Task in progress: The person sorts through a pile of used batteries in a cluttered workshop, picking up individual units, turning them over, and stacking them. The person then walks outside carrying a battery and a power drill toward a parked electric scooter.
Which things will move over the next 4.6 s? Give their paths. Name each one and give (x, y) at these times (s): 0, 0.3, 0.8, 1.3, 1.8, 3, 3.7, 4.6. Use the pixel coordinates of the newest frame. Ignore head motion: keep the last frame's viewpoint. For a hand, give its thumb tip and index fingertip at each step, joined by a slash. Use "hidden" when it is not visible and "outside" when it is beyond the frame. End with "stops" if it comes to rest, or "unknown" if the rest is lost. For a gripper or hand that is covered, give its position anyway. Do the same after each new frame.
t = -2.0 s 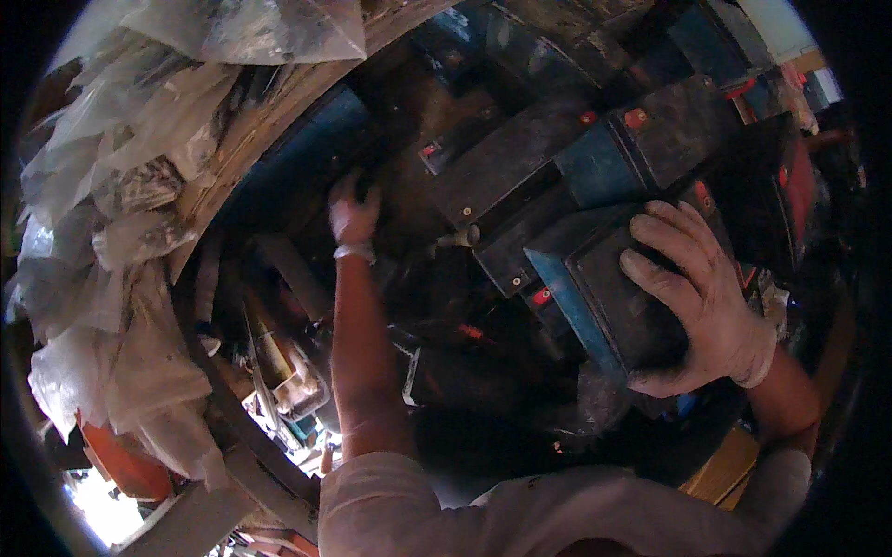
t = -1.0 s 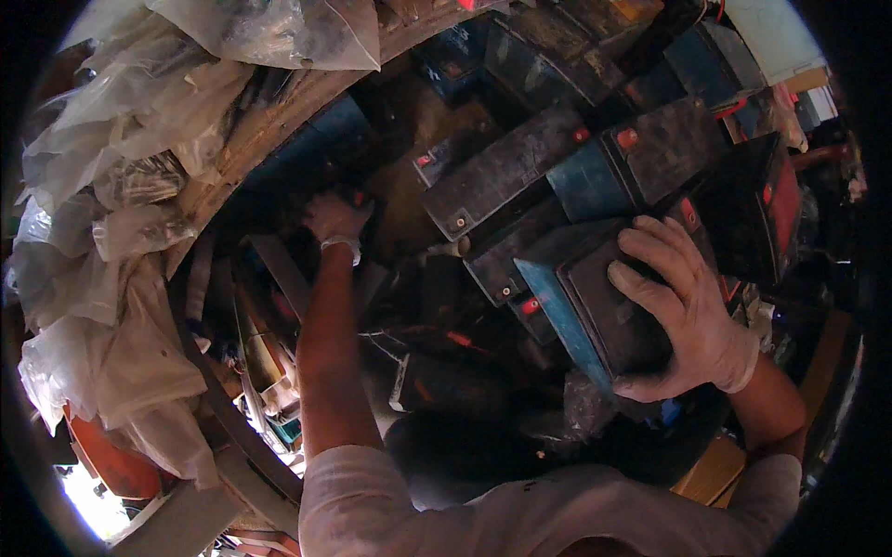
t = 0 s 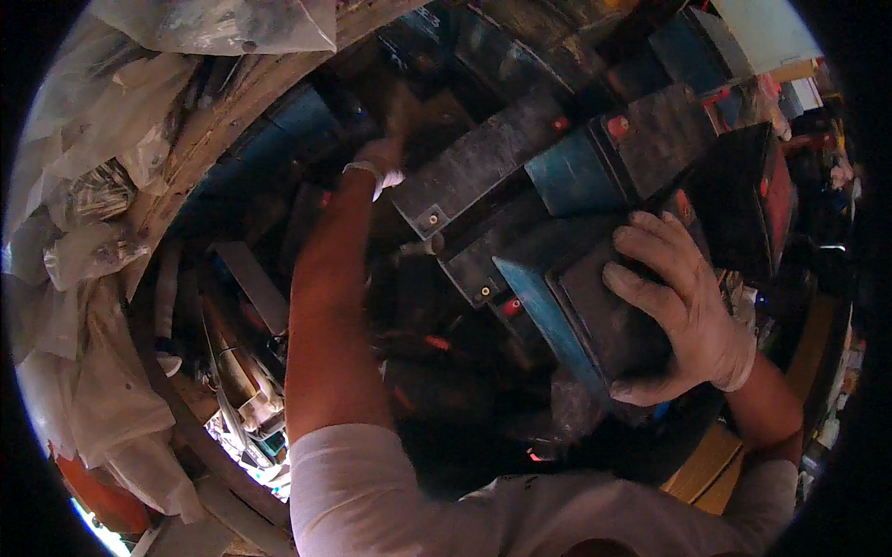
small black battery: (425, 128) (404, 158) (377, 181) (368, 191) (368, 224) (376, 206) stops
small black battery with red terminal: (305, 223) (305, 223) (305, 223) (305, 223) (305, 223) (317, 203) (347, 161) (369, 106)
left hand: (392, 171)/(392, 128) (390, 208)/(380, 143) (384, 232)/(348, 180) (380, 238)/(339, 195) (356, 238)/(316, 199) (311, 236)/(287, 224) (334, 194)/(317, 193) (389, 147)/(369, 127)
right hand: (620, 387)/(612, 273) (617, 383)/(608, 271) (615, 383)/(606, 272) (613, 383)/(606, 268) (612, 386)/(604, 269) (608, 398)/(600, 277) stops

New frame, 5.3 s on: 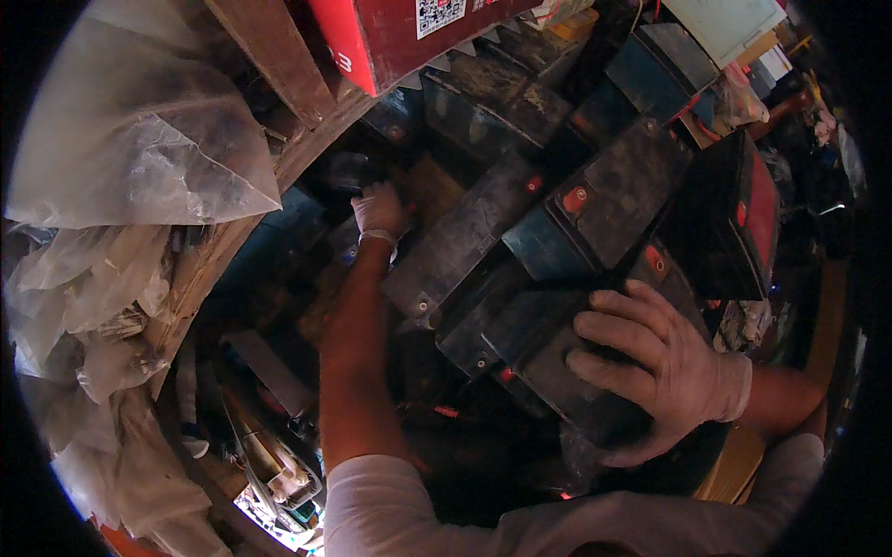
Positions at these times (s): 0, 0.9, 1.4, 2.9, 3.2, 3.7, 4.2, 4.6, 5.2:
small black battery: (371, 290) (371, 290) (371, 290) (371, 290) (365, 280) (339, 304) (311, 314) (311, 314) hidden
small black battery with red terminal: (360, 202) (400, 199) (400, 199) (400, 199) (400, 199) (400, 199) (406, 188) (378, 187) (373, 179)
left hand: (413, 210)/(389, 190) (400, 175)/(377, 155) (368, 176)/(373, 162) (413, 204)/(386, 170) (380, 306)/(344, 263) (354, 315)/(318, 276) (415, 216)/(376, 173) (409, 208)/(349, 192) (391, 247)/(401, 223)

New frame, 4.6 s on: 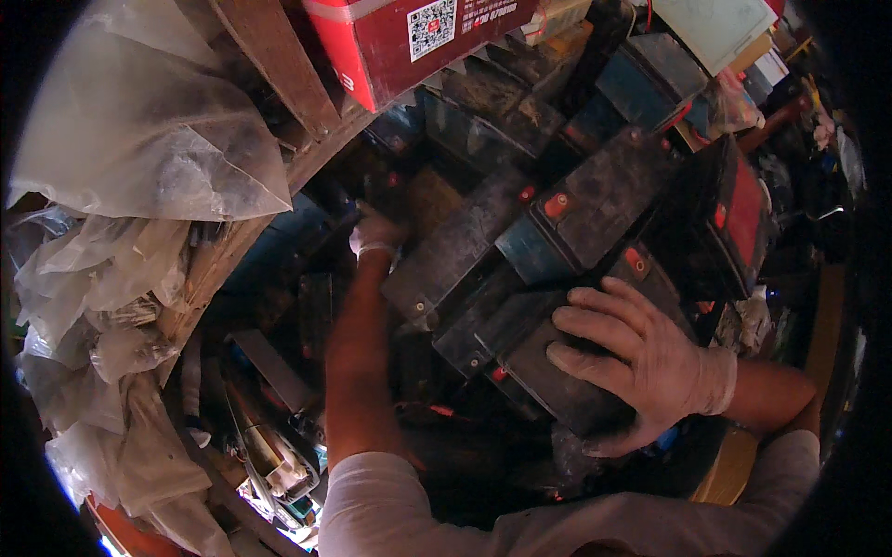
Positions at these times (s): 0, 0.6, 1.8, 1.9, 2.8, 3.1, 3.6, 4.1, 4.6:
small black battery with red terminal: (381, 195) (376, 188) (355, 191) (355, 191) hidden hidden hidden hidden hidden
small blue and black battery: hidden hidden hidden hidden hidden hidden (383, 103) (366, 116) (337, 188)
left hand: (410, 216)/(352, 200) (393, 253)/(402, 231) (365, 246)/(358, 235) (353, 261)/(351, 256) (402, 203)/(382, 205) (407, 82)/(383, 72) (406, 79)/(388, 64) (376, 109)/(359, 89) (339, 130)/(325, 107)
right hand: (589, 450)/(553, 351) (587, 456)/(552, 357) (592, 454)/(557, 358) (588, 448)/(555, 353) (696, 284)/(677, 189) (698, 312)/(674, 199) (706, 348)/(680, 221) (704, 337)/(674, 218) (697, 327)/(669, 213)

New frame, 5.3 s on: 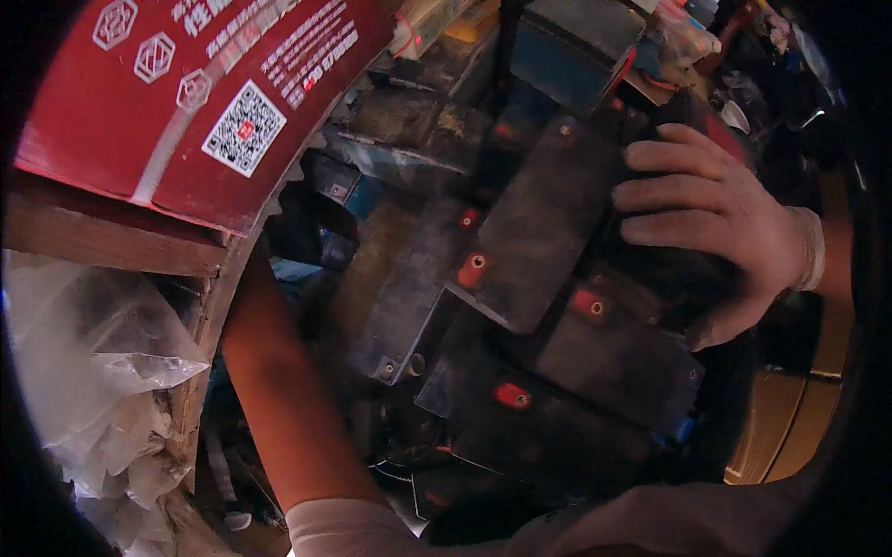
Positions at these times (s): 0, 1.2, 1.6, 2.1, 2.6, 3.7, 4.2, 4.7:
small blue and black battery: (304, 265) (293, 269) (281, 266) stops
small dusty black-topped battery: (334, 181) (334, 181) (334, 181) (338, 185) (339, 190) (338, 186) (351, 205) (354, 237)
left hand: (293, 196)/(273, 176) (286, 225)/(254, 196) (359, 218)/(347, 197) (363, 202)/(328, 173) (335, 192)/(325, 172) (358, 187)/(320, 190) (391, 231)/(333, 212) (369, 285)/(356, 235)
right hand: (698, 342)/(642, 231) (716, 326)/(665, 206) (717, 316)/(674, 200) (715, 348)/(682, 232) (720, 352)/(687, 242) (702, 368)/(660, 255) (709, 348)/(665, 233) (717, 308)/(671, 192)

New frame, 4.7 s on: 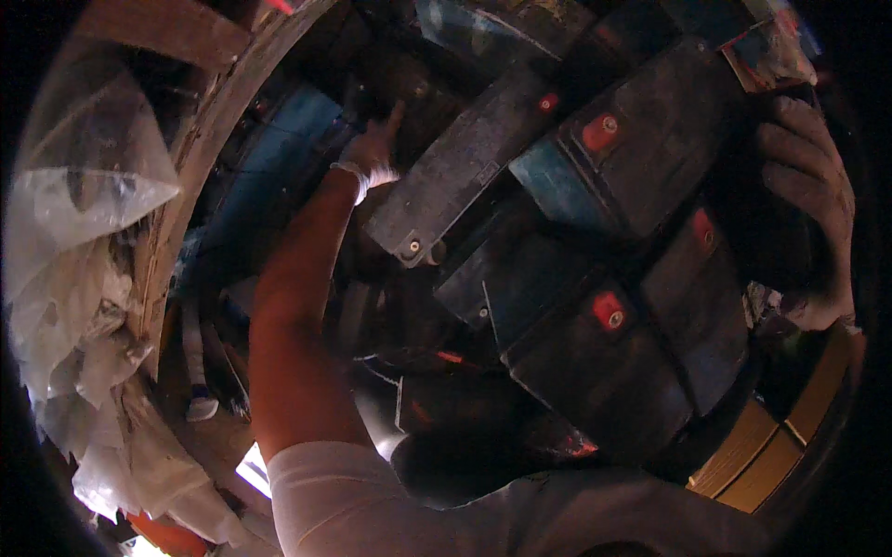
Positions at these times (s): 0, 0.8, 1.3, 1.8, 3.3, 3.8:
small dusty black-topped battery: (394, 104) hidden hidden hidden (380, 186) (380, 186)
left hand: (398, 159)/(397, 103) (518, 381)/(487, 351) (607, 428)/(573, 396) (625, 430)/(603, 400) (349, 246)/(302, 242) (348, 244)/(306, 244)
right hand: (778, 304)/(777, 170) (746, 183)/(739, 116) unknown

